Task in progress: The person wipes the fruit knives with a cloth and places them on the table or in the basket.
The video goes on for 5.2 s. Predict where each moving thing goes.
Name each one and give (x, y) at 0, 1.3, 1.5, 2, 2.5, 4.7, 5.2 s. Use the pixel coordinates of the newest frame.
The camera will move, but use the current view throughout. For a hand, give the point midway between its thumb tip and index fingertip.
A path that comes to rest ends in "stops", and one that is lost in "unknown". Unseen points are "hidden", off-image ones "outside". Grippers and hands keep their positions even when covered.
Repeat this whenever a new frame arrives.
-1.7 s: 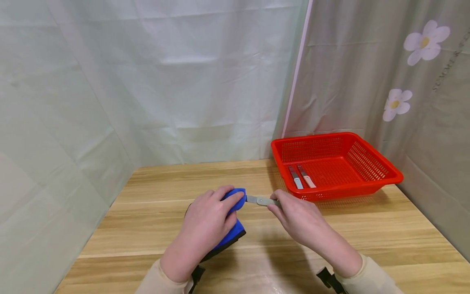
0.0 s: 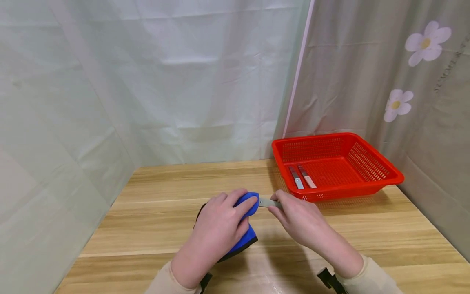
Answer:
blue cloth with black edge: (242, 227) (227, 220) (224, 218) (220, 214) (223, 222) (228, 229) (228, 229)
fruit knife with pale green handle: (266, 203) (265, 198) (265, 198) (269, 192) (289, 178) hidden (319, 177)
left hand: (245, 209) (227, 198) (225, 196) (218, 193) (223, 200) (230, 210) (230, 209)
right hand: (262, 208) (265, 206) (265, 206) (271, 200) (293, 189) unknown

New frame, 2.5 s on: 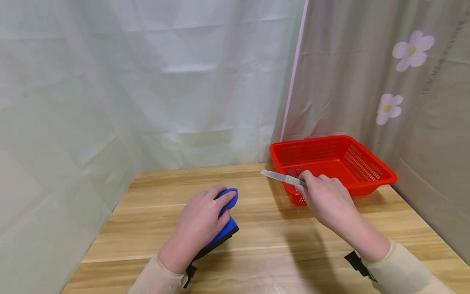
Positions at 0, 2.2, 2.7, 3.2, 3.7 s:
blue cloth with black edge: (224, 223) (229, 230) (229, 229) (227, 229) (227, 235)
fruit knife with pale green handle: (287, 179) hidden (316, 178) (315, 177) hidden
left hand: (224, 202) (231, 211) (230, 210) (229, 210) (229, 215)

